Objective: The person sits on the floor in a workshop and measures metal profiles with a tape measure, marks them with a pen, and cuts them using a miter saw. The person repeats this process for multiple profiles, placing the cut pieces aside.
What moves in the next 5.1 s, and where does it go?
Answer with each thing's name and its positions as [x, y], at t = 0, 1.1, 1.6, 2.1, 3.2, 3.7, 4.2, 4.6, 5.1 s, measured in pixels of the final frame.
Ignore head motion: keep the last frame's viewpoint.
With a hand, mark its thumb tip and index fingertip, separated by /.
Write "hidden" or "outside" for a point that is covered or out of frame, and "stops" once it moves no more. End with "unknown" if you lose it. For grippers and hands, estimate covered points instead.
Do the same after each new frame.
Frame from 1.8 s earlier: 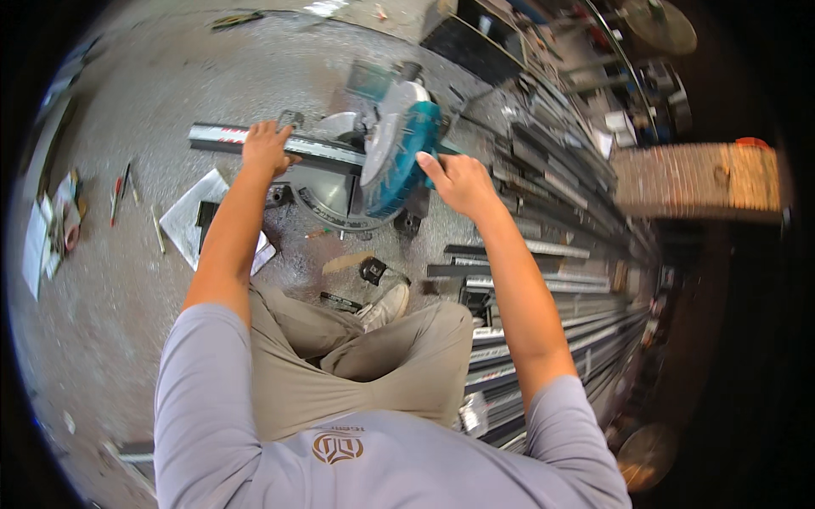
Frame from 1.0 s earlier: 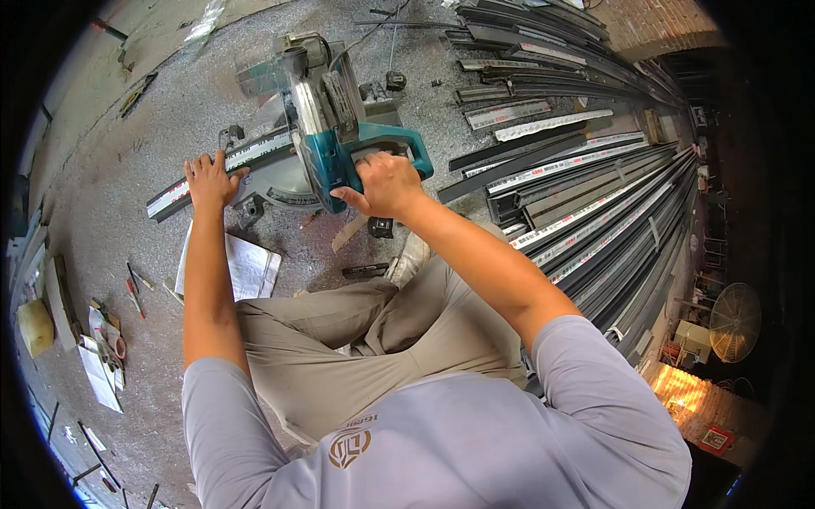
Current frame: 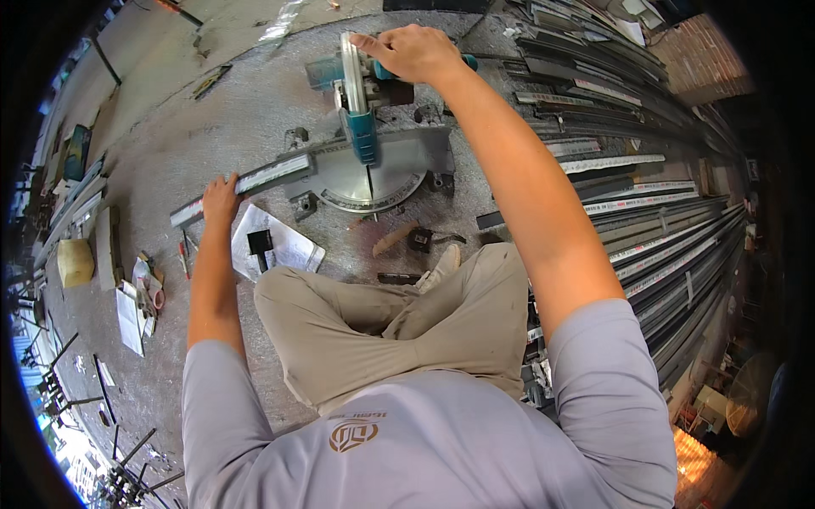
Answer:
teal miter saw: [363, 127] [384, 149] stops
short dark metal profile with printed film: [242, 187] [140, 360] [238, 316] [331, 355] [421, 363] [419, 378] [418, 376] [420, 371] [422, 369]
black marker pen: hidden hidden hidden hidden [466, 342] [469, 364] [453, 372] [468, 365] [459, 358]
left hand: [244, 196]/[235, 175] [159, 359]/[153, 364] [255, 355]/[230, 352] [353, 366]/[319, 333] [436, 362]/[431, 358] [395, 350]/[408, 363] [395, 347]/[406, 361] [412, 349]/[416, 352] [435, 368]/[430, 358]
right hand: [352, 50]/[391, 56] outside [378, 298]/[379, 297] [436, 275]/[432, 257] [464, 334]/[454, 338] [460, 366]/[455, 357] [443, 372]/[440, 363] [456, 365]/[451, 360] [458, 358]/[457, 354]

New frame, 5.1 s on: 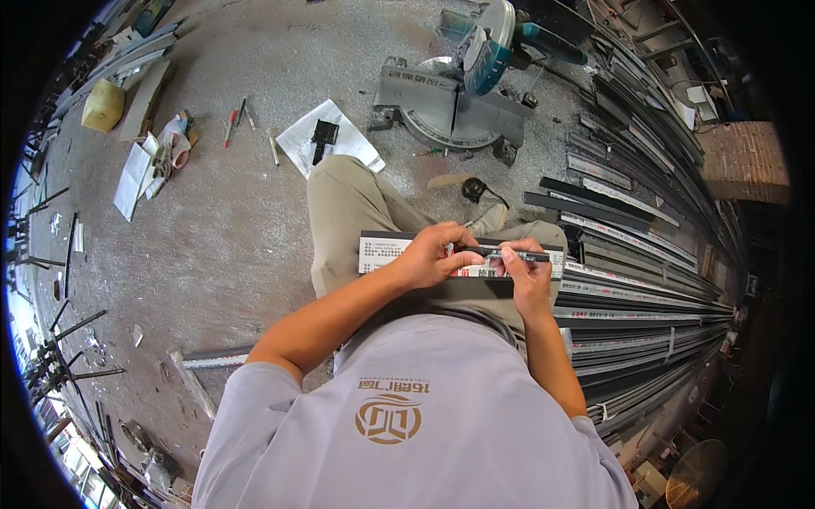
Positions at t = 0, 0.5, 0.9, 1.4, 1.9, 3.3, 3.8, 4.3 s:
short dark metal profile with printed film: [461, 261] [456, 247] [307, 204] [232, 326] [226, 331] hidden hidden hidden
black marker pen: [504, 253] [567, 258] [567, 237] [545, 212] [508, 231] hidden hidden hidden
left hand: [477, 260]/[472, 251] [459, 267]/[478, 222] [320, 242]/[288, 197] [247, 313]/[229, 330] [245, 303]/[220, 310] [340, 177]/[325, 151] [339, 179]/[324, 153] [345, 175]/[328, 152]
right hand: [504, 251]/[502, 250] [564, 249]/[560, 245] [565, 228]/[562, 225] [532, 204]/[534, 202] [498, 235]/[498, 221] [485, 82]/[485, 86] [462, 70]/[466, 78] [548, 117]/[554, 131]

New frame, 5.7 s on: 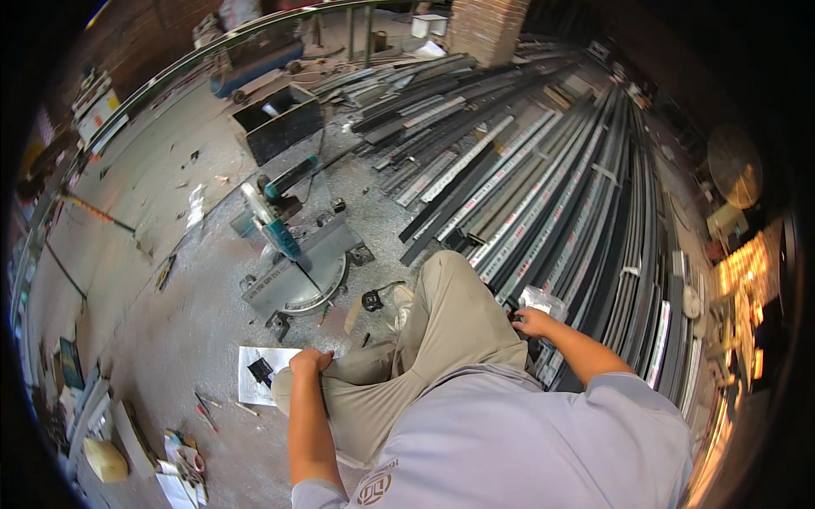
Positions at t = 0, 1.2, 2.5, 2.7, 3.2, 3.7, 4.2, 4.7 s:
long metal profile with white printed film: [661, 341] [661, 341] [667, 377] [664, 376] [655, 368] stops
left hand: [334, 353]/[316, 361] [323, 343]/[305, 349] [315, 304]/[295, 307] [305, 292]/[285, 296] [257, 300]/[242, 309] [241, 299]/[236, 310] [260, 305]/[242, 311] [280, 289]/[269, 293]
right hand: [512, 325]/[516, 316] [601, 449]/[606, 451] [607, 444]/[608, 453] [607, 447]/[609, 456] [606, 447]/[605, 456] [605, 457]/[602, 461] [626, 444]/[621, 448] [634, 428]/[630, 431]

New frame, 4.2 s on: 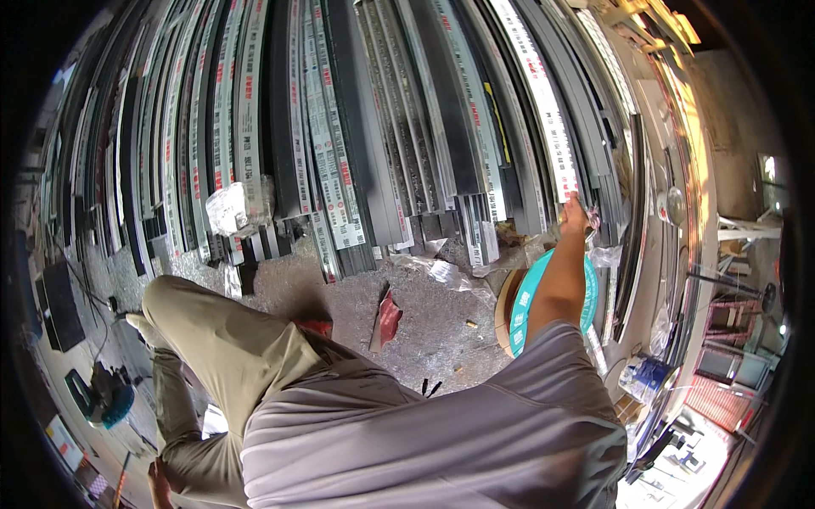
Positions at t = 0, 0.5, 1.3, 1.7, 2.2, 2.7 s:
long metal profile with narrow printed film: hidden hidden hidden [515, 89] [511, 84] [525, 74]
left hand: [158, 455]/[164, 458] [153, 423]/[157, 426] [189, 422]/[194, 426] [194, 411]/[196, 414] [201, 405]/[195, 403] [202, 401]/[199, 399]
right hand: [572, 189]/[571, 194] [565, 175]/[563, 177] [570, 183]/[577, 189] [524, 217]/[550, 209] [525, 220]/[554, 205] [555, 211]/[579, 206]

